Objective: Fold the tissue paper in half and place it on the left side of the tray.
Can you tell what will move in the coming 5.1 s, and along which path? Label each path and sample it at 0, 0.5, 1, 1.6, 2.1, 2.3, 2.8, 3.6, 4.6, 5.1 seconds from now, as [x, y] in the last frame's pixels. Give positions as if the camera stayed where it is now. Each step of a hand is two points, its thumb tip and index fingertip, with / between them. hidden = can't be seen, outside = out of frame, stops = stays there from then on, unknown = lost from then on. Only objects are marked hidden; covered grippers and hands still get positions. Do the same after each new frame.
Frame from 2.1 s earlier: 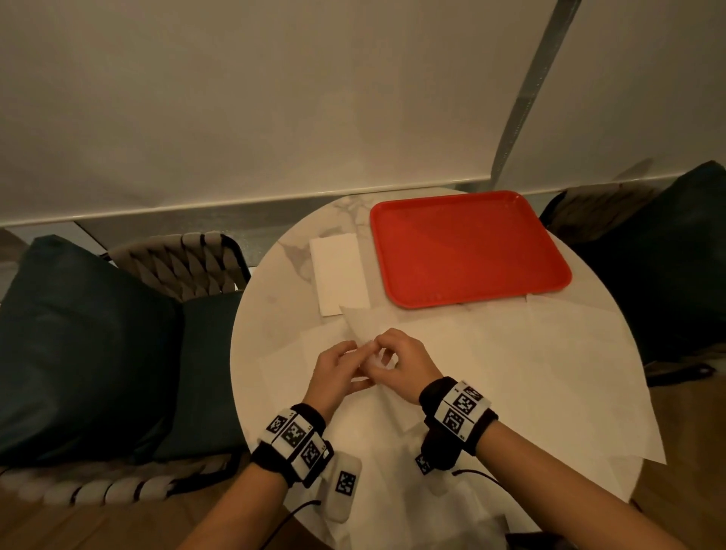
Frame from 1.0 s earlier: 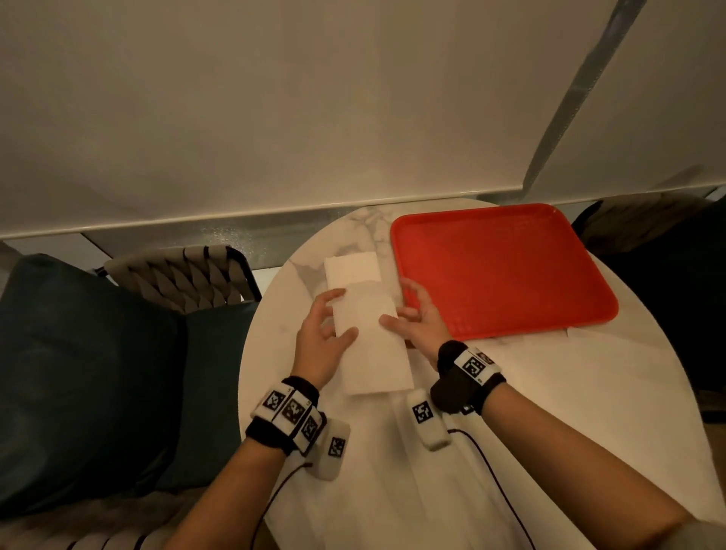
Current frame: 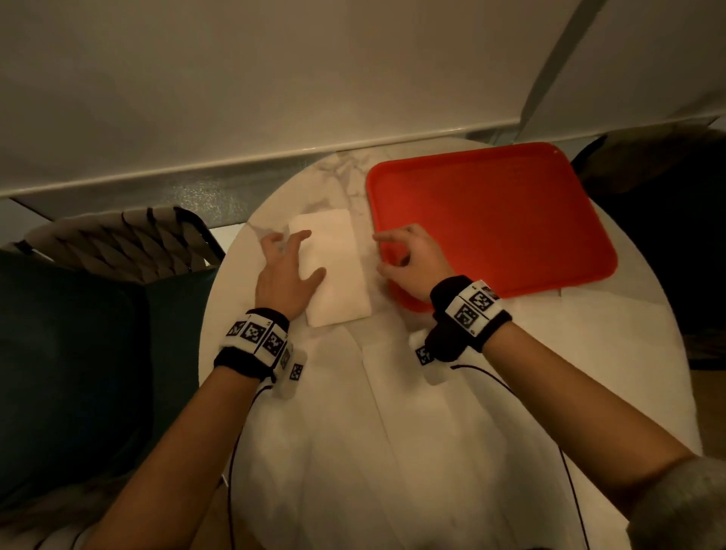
white tissue paper: hidden [500, 398] [500, 398] [500, 398] [544, 402] [549, 419] [484, 417] [340, 366] [330, 268] [332, 269]
left hand: [324, 272]/[310, 236] [494, 417]/[455, 372] [506, 397]/[456, 352] [505, 386]/[482, 327] [537, 381]/[526, 377] [577, 416]/[553, 406] [458, 460]/[433, 474] [322, 373]/[285, 329] [325, 280]/[309, 245] [383, 377]/[362, 368]
right hand: [379, 266]/[375, 238] [536, 437]/[552, 398] [542, 450]/[553, 404] [543, 445]/[553, 403] [567, 433]/[588, 388] [598, 422]/[613, 357] [526, 420]/[528, 399] [368, 366]/[364, 350] [352, 263]/[343, 237] [444, 380]/[443, 361]

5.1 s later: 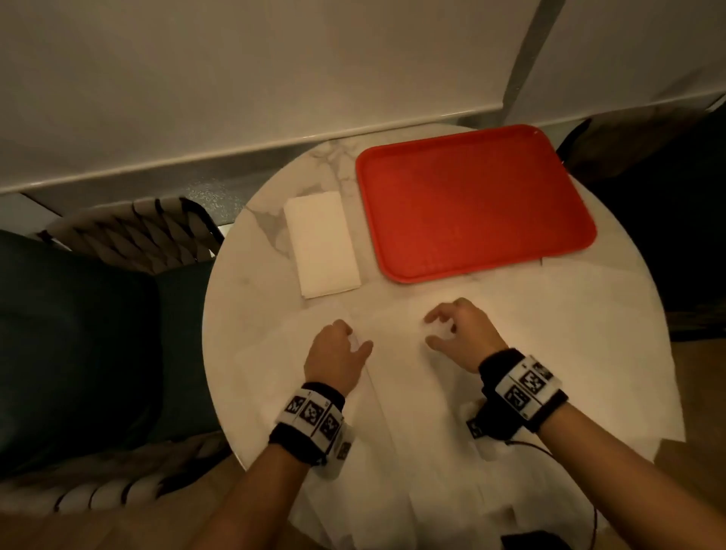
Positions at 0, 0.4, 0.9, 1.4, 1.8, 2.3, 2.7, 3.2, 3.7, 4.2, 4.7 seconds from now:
white tissue paper: [403, 369] [403, 369] [428, 368] [454, 370] [406, 353] [373, 359] [351, 360] [325, 270] [322, 242] stops
left hand: [370, 339]/[351, 333] [386, 348]/[371, 330] [432, 366]/[432, 353] [446, 380]/[452, 350] [382, 362]/[382, 352] [359, 346]/[380, 363] [338, 350]/[350, 351] [321, 288]/[299, 237] [321, 259]/[304, 229] [336, 281]/[330, 264] [410, 383]/[395, 359]
right hand: [426, 340]/[426, 323] [440, 372]/[445, 341] [449, 377]/[462, 374] [463, 354]/[472, 348] [454, 353]/[456, 338] [365, 404]/[369, 364] [379, 363]/[378, 352] [350, 278]/[339, 249] [344, 244]/[335, 221] [382, 272]/[375, 253] [481, 398]/[482, 367]

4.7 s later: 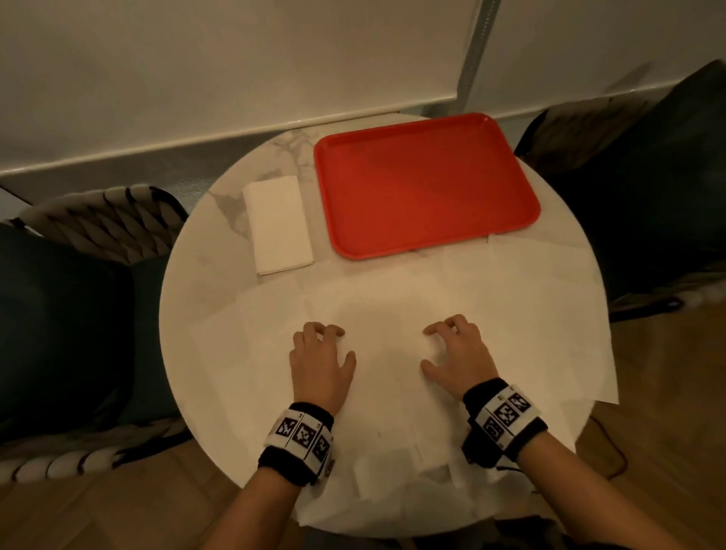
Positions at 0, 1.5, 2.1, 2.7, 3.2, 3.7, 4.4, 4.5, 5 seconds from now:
white tissue paper: [386, 369] [310, 333] [265, 308] [273, 227] [279, 226] [272, 219] stops
white tissue paper: hidden hidden hidden hidden hidden hidden [403, 355] [411, 356] [392, 314]
left hand: [352, 349]/[340, 328] [279, 334]/[272, 309] [243, 304]/[215, 263] [263, 228]/[253, 205] [269, 230]/[260, 209] [305, 283]/[301, 268] [375, 334]/[361, 302] [379, 331]/[370, 300] [350, 304]/[352, 296]
right hand: [422, 363]/[425, 336] [322, 312]/[331, 307] [289, 300]/[302, 297] [291, 215]/[285, 204] [294, 220]/[291, 206] [349, 261]/[350, 248] [433, 360]/[433, 325] [437, 357]/[436, 325] [419, 312]/[441, 260]

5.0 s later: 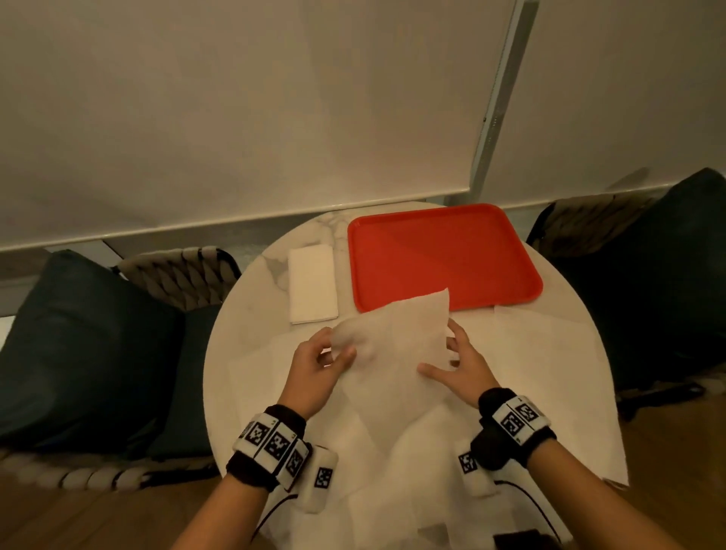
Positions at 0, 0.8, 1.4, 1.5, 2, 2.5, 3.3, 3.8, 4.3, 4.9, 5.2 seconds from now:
white tissue paper: [394, 361] [327, 308] [328, 289] [318, 289] [282, 301] [299, 283] [311, 281] stops
white tissue paper: hidden hidden hidden hidden hidden hidden hidden [481, 396] [481, 396] [489, 397] [447, 358]
left hand: [357, 346]/[360, 340] [297, 320]/[302, 328] [306, 308]/[301, 285] [308, 302]/[305, 285] [264, 301]/[242, 274] [293, 282]/[290, 262] [304, 289]/[295, 275] [415, 384]/[407, 360] [473, 389]/[449, 341] [483, 370]/[484, 356] [428, 331]/[427, 324]
right hand: [419, 364]/[442, 320] [321, 304]/[318, 289] [351, 273]/[349, 254] [329, 278]/[329, 268] [300, 306]/[293, 290] [312, 282]/[308, 259] [345, 286]/[342, 271] [496, 413]/[506, 388] [511, 448]/[521, 410] [532, 417]/[551, 381] [493, 367]/[496, 355]

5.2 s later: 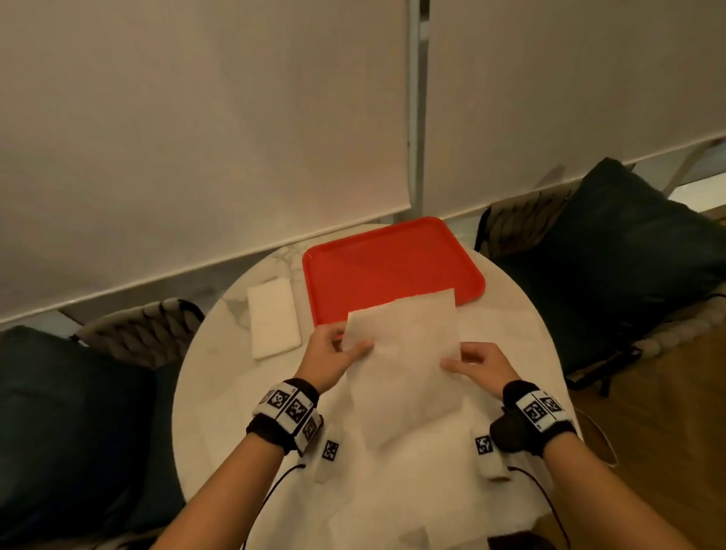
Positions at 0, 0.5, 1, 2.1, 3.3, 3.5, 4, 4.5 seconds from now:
white tissue paper: [405, 363] [343, 288] [344, 301] [257, 341] [271, 314] stops
left hand: [371, 339]/[371, 332] [287, 319]/[282, 317] [292, 323]/[305, 322] [233, 353]/[234, 331] [287, 353]/[285, 339] [346, 397]/[344, 376] [405, 432]/[383, 379] [410, 381]/[389, 357]
right hand: [441, 362]/[444, 351] [335, 291]/[339, 289] [358, 278]/[352, 263] [267, 331]/[257, 316] [322, 326]/[323, 308] [383, 368]/[383, 349] [427, 420]/[433, 379] [433, 418]/[435, 383]

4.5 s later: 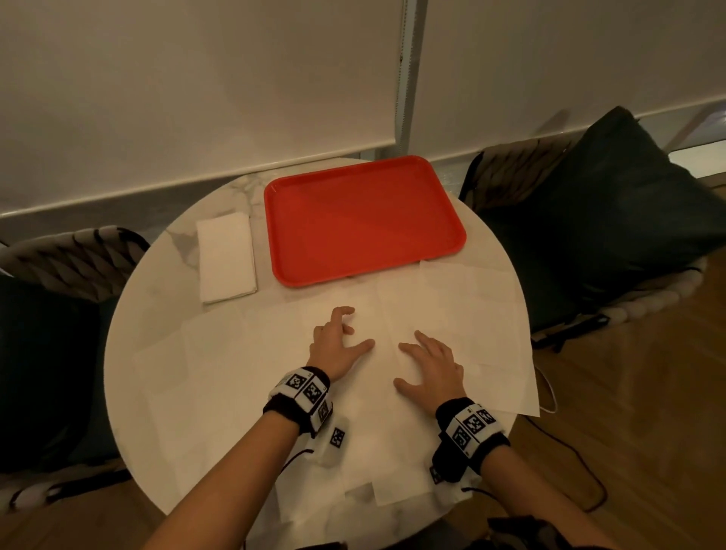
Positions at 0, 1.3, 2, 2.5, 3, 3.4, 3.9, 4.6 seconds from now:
white tissue paper: [471, 318] [469, 322] [445, 308] [348, 313] [250, 333] [217, 308] [219, 250] [226, 257]
left hand: [374, 341]/[354, 313] [455, 309]/[449, 302] [443, 290]/[448, 301] [321, 317]/[319, 299] [235, 310]/[259, 314] [200, 304]/[198, 284] [211, 262]/[203, 248] [261, 323]/[260, 311]
right hand: [394, 379]/[401, 343] [472, 343]/[474, 344] [463, 346]/[469, 344] [377, 317]/[406, 279] [226, 332]/[246, 273] [235, 300]/[228, 287] [234, 253]/[232, 235] [328, 313]/[338, 296]

